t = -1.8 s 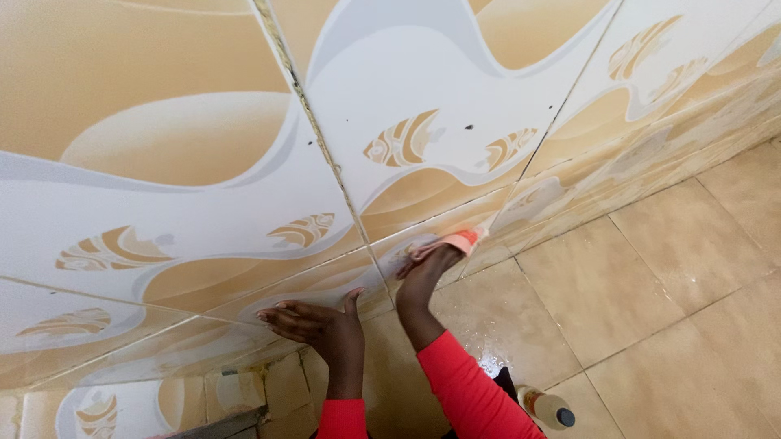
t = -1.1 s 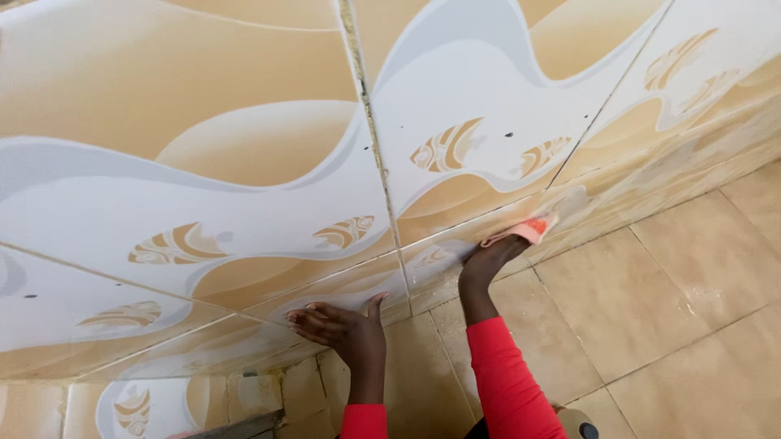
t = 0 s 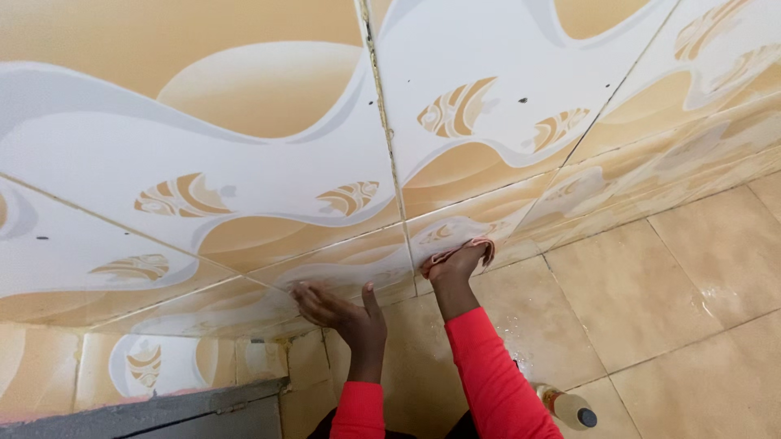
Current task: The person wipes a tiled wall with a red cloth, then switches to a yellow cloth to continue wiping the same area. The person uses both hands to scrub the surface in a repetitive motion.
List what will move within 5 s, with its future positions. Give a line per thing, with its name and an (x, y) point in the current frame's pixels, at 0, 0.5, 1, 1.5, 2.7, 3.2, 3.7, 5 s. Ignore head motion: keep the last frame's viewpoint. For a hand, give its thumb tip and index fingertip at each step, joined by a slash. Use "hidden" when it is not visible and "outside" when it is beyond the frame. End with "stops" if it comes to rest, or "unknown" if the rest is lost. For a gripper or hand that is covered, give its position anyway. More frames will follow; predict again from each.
red and white cloth: (461, 252) (403, 262) (462, 239) (364, 282) (358, 233) (328, 290) (273, 271) (291, 299)
left hand: (368, 281)/(304, 284) (308, 293)/(260, 302) (304, 302)/(271, 295) (284, 313)/(260, 298) (276, 324)/(292, 313) (273, 329)/(293, 315) (244, 343)/(265, 326) (259, 327)/(274, 316)
right hand: (480, 230)/(478, 228) (376, 276)/(422, 244) (447, 246)/(463, 234) (347, 314)/(328, 298) (354, 246)/(354, 227) (343, 315)/(312, 308) (275, 300)/(262, 290) (304, 322)/(274, 308)

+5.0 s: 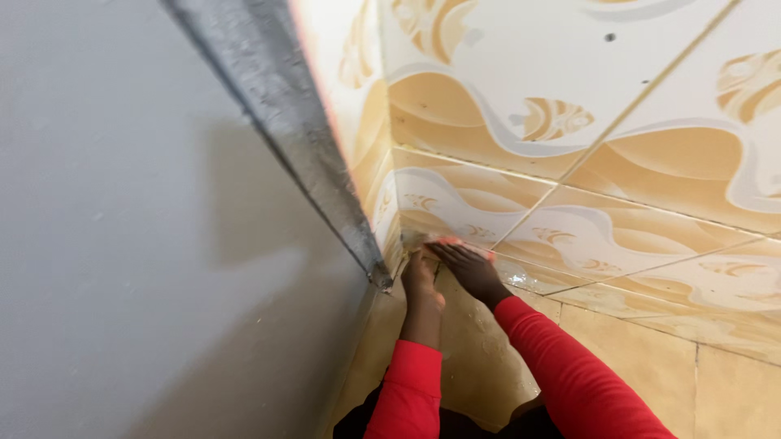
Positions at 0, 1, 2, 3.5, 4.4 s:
red and white cloth: (451, 243) (464, 242) (520, 258) (605, 316) (706, 314)
left hand: (417, 246)/(423, 246) (430, 245)/(435, 242) (471, 252)/(477, 248) (589, 280)/(591, 256) (579, 288)/(581, 257)
right hand: (448, 268)/(434, 240) (469, 266)/(456, 245) (515, 263)/(533, 257) (619, 314)/(614, 316) (723, 321)/(714, 313)

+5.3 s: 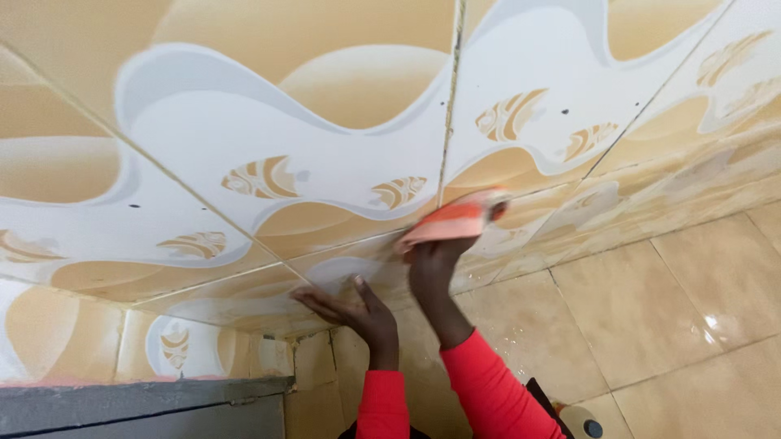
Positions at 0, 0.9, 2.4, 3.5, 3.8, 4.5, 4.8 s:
red and white cloth: (451, 221) (314, 262) (517, 229) (386, 244) (359, 283) (303, 263) (300, 266)
left hand: (356, 279)/(301, 291) (285, 309)/(288, 286) (289, 300)/(279, 298) (273, 303)/(279, 290) (260, 313)/(273, 295) (260, 317)/(284, 302) (272, 314)/(286, 310)
right hand: (427, 229)/(472, 209) (308, 290)/(298, 271) (524, 236)/(538, 222) (367, 256)/(404, 244) (362, 300)/(357, 290) (318, 285)/(298, 276) (322, 289)/(296, 277)

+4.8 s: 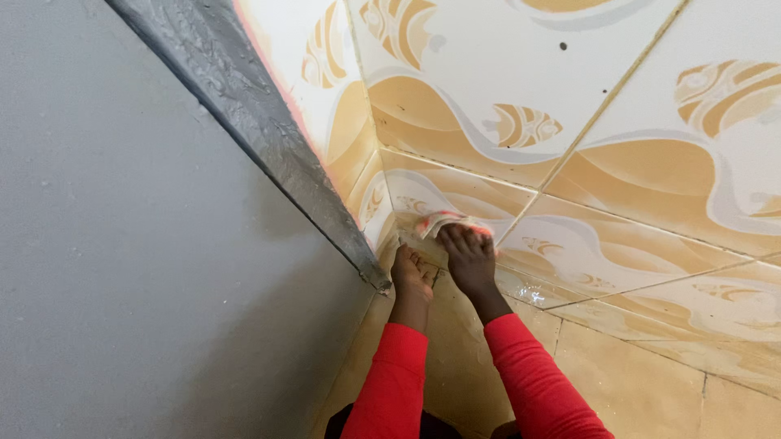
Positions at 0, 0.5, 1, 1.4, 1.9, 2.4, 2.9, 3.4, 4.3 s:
red and white cloth: (451, 223) (435, 205) (483, 189) (432, 208) (551, 198) (675, 288) (684, 289) (619, 313) (550, 301)
left hand: (405, 245)/(414, 249) (398, 250)/(415, 247) (396, 251)/(411, 245) (397, 250)/(413, 240) (420, 237)/(397, 219) (517, 261)/(514, 235) (578, 281)/(587, 260) (556, 283)/(569, 263) (556, 285)/(566, 264)
right hand: (456, 252)/(443, 230) (435, 242)/(414, 218) (458, 203)/(508, 185) (436, 241)/(424, 217) (513, 209)/(559, 193) (667, 290)/(722, 301) (670, 286)/(737, 310) (597, 307)/(641, 323) (576, 307)/(548, 283)

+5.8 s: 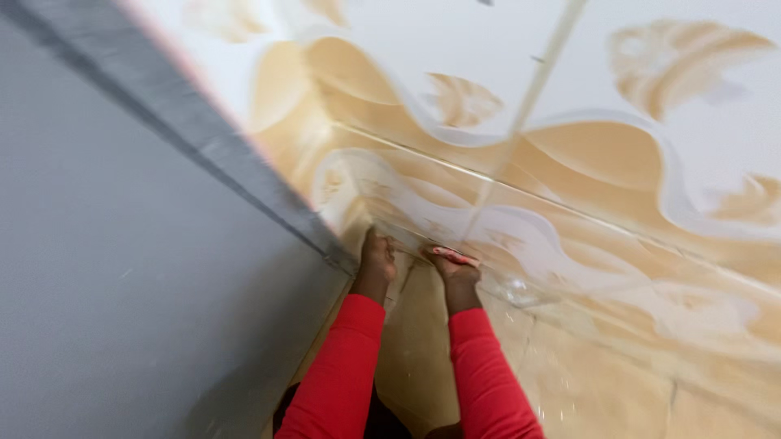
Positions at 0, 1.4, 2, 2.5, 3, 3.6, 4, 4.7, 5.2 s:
red and white cloth: (453, 256) (639, 326) (709, 406) outside outside hidden hidden hidden hidden
left hand: (370, 224)/(387, 228) (556, 310)/(568, 337) (670, 366)/(682, 368) outside outside outside outside outside/(293, 394) outside
right hand: (477, 247)/(447, 234) (681, 341)/(667, 317) outside/(769, 399) outside outside outside outside outside/(366, 400) outside

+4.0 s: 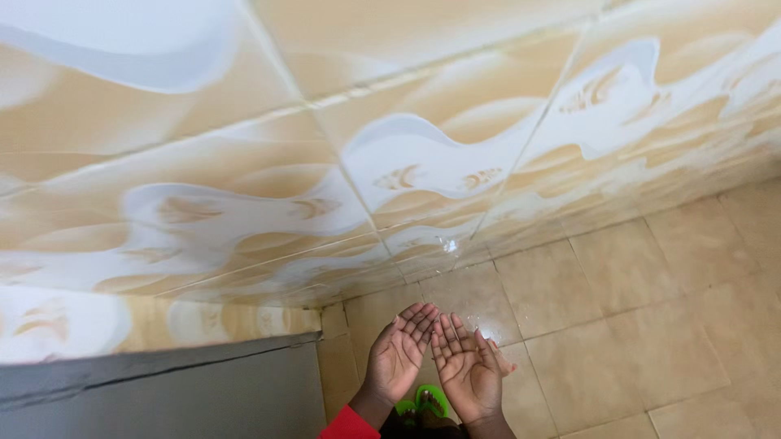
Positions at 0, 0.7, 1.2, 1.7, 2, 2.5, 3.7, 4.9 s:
left hand: (396, 315)/(420, 303) outside/(153, 410) outside outside outside outside outside unknown
right hand: (479, 332)/(452, 316) (233, 381)/(206, 383) outside outside outside outside outside outside/(498, 197)

